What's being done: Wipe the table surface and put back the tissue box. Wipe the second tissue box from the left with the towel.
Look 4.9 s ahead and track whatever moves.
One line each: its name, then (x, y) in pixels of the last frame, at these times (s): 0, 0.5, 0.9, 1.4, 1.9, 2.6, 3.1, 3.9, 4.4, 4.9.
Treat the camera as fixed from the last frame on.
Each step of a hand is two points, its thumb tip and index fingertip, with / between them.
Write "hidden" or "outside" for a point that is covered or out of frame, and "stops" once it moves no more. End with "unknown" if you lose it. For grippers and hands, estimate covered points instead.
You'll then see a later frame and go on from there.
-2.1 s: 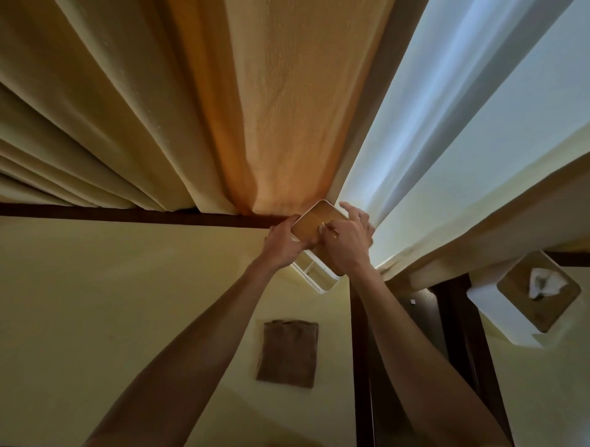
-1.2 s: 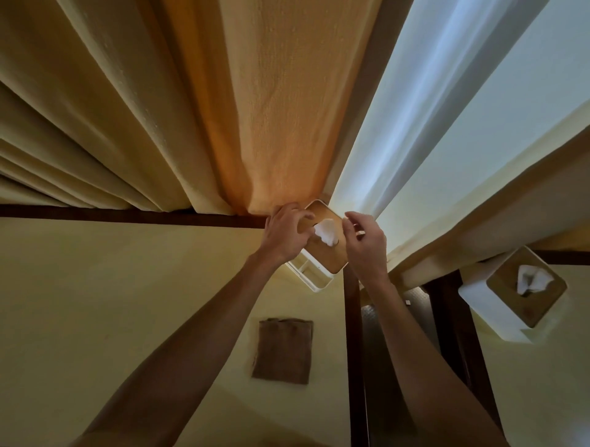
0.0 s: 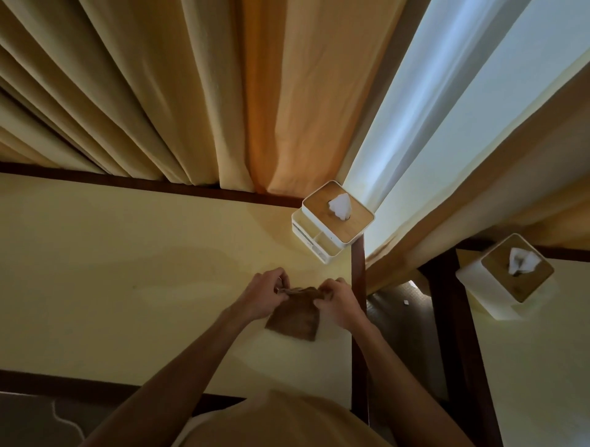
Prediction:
brown towel: (297, 312) (300, 308) (298, 329) (312, 330) (313, 362) (19, 441) outside outside outside outside
left hand: (285, 298)/(287, 290) (293, 304)/(310, 281) (287, 317)/(298, 305) (282, 321)/(287, 314) (254, 354)/(245, 337) outside outside outside outside outside
right hand: (316, 301)/(317, 290) (306, 318)/(297, 292) (311, 327)/(308, 326) (333, 323)/(327, 314) (306, 328)/(304, 327) (49, 381)/(56, 379) outside outside outside outside

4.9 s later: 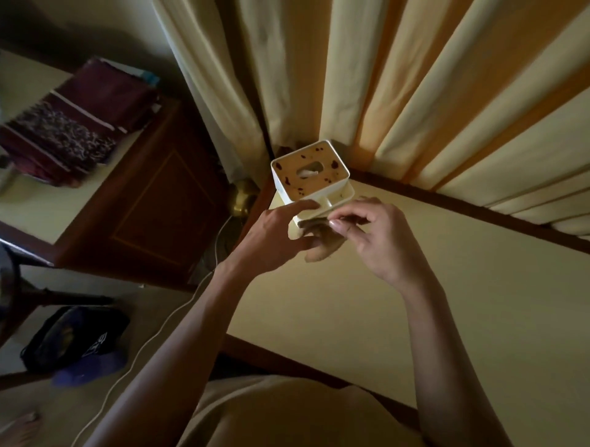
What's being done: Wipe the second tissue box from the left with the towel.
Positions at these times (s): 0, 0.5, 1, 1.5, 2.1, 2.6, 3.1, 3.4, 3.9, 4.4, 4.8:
brown towel: (324, 239) (292, 209) (302, 198) (312, 197) (322, 199) (332, 190) (327, 188) (318, 198) (336, 175) (320, 196) (333, 179)
stained white tissue box with wooden lid: (312, 179) (312, 179) (312, 179) (314, 174) (313, 186) (314, 188) (317, 192) stops
left hand: (322, 241)/(319, 205) (275, 208)/(286, 196) (284, 187)/(292, 184) (294, 182)/(302, 165) (296, 197)/(284, 154) (309, 154)/(315, 145) (306, 157)/(313, 151) (307, 157)/(316, 146) (309, 159)/(320, 146) stops
right hand: (335, 222)/(331, 218) (314, 191)/(314, 187) (323, 173)/(325, 172) (328, 167)/(330, 167) (331, 180)/(341, 171) (305, 200)/(323, 188) (303, 192)/(324, 182) (291, 207)/(312, 197) (317, 177)/(334, 164) (300, 204)/(314, 190) (314, 186)/(330, 172)

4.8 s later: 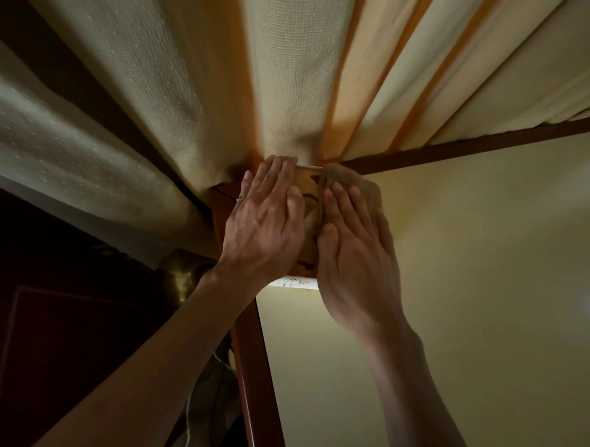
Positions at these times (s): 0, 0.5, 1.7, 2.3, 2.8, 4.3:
brown towel: (350, 196) (347, 205) (354, 186) (349, 224) (352, 261) (348, 230)
stained white tissue box with wooden lid: (311, 225) (309, 224) (312, 227) (317, 234) (311, 240) (312, 240)
left hand: (290, 187)/(290, 155) (292, 185)/(290, 153) (292, 187)/(293, 155) (288, 214)/(273, 186) (309, 188)/(319, 170) (298, 187)/(306, 184)
right hand: (331, 226)/(330, 188) (327, 230)/(328, 196) (338, 203)/(324, 173) (358, 182)/(353, 165) (376, 233)/(374, 203) (343, 259)/(340, 219)

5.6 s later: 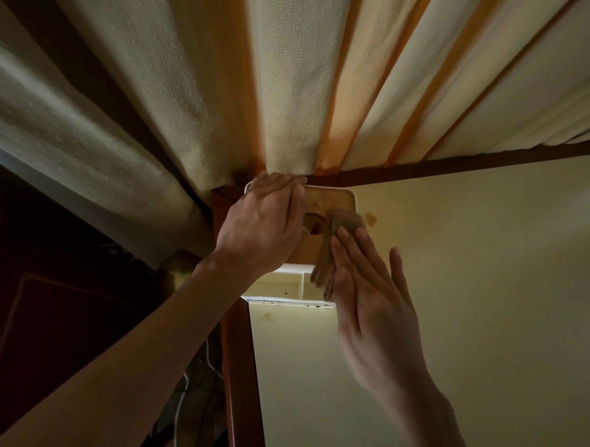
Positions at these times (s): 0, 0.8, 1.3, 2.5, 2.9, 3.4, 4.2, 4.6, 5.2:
brown towel: (336, 247) (336, 249) (336, 208) (343, 264) (339, 267) (331, 272) (331, 244) (332, 252) (332, 267)
left hand: (298, 184)/(303, 181) (296, 183)/(302, 186) (297, 184)/(303, 187) (318, 171)/(326, 163) (309, 161)/(310, 179) (319, 177)/(328, 183) stops
right hand: (348, 270)/(337, 237) (346, 277)/(339, 241) (340, 218)/(330, 193) (355, 250)/(344, 219) (353, 253)/(347, 227) (334, 288)/(345, 251) (345, 249)/(336, 213) (345, 259)/(337, 220) (349, 284)/(339, 241)

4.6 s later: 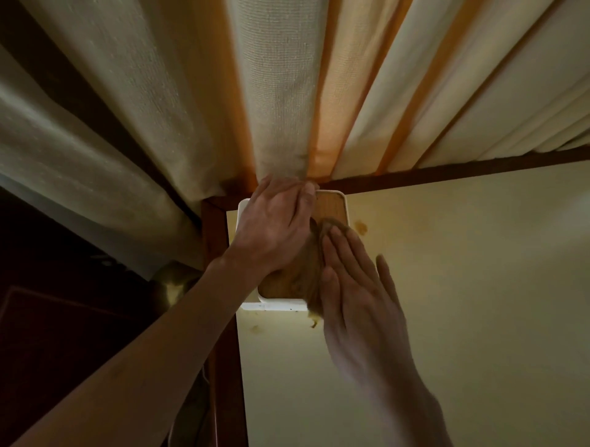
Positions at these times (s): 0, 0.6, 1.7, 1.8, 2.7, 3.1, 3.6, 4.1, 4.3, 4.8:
brown towel: (318, 263) (318, 279) (316, 262) (320, 240) (332, 233) (341, 248) (334, 259) (345, 276) (342, 261) (340, 234)
stained white tissue box with wooden lid: (295, 249) (293, 251) (294, 249) (294, 250) (291, 234) (300, 245) (305, 242) (305, 249) (311, 242) (311, 236)
left hand: (305, 183)/(313, 191) (306, 185)/(313, 192) (301, 190)/(305, 194) (301, 188)/(306, 192) (273, 211)/(269, 187) (296, 216)/(276, 198) (298, 194)/(307, 184) (314, 199)/(326, 191) (310, 201)/(314, 189) (311, 203)/(314, 194)
right hand: (331, 270)/(324, 230) (334, 296)/(325, 252) (330, 267)/(329, 227) (328, 241)/(327, 206) (332, 202)/(339, 171) (346, 206)/(344, 188) (356, 233)/(352, 209) (358, 248)/(348, 222) (349, 278)/(352, 244) (344, 250)/(342, 213)

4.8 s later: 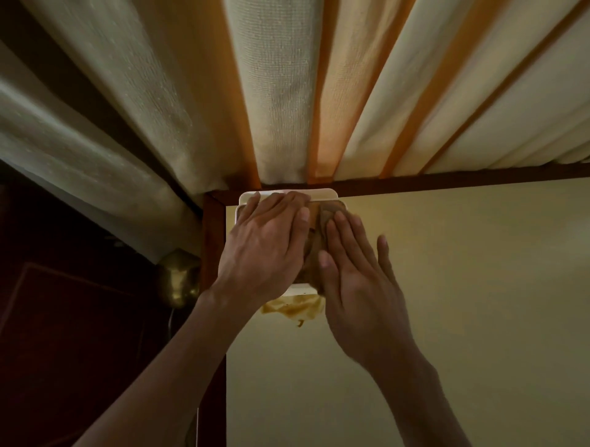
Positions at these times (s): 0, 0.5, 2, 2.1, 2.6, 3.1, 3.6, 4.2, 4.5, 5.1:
brown towel: (326, 240) (324, 263) (321, 251) (323, 265) (323, 219) (329, 224) (352, 210) (344, 238) (340, 231) (331, 196)
left hand: (300, 207)/(306, 198) (300, 203)/(300, 186) (295, 198)/(302, 188) (295, 198)/(302, 187) (296, 199)/(302, 192) (341, 195)/(323, 183) (360, 185)/(340, 170) (354, 203)/(344, 186) (339, 187)/(321, 168) (337, 194)/(325, 174)
right hand: (327, 257)/(332, 219) (333, 284)/(334, 247) (333, 268)/(332, 230) (337, 290)/(336, 250) (329, 226)/(324, 197) (300, 238)/(336, 215) (364, 233)/(365, 237) (366, 225)/(352, 213) (351, 231)/(344, 206) (346, 201)/(341, 183)

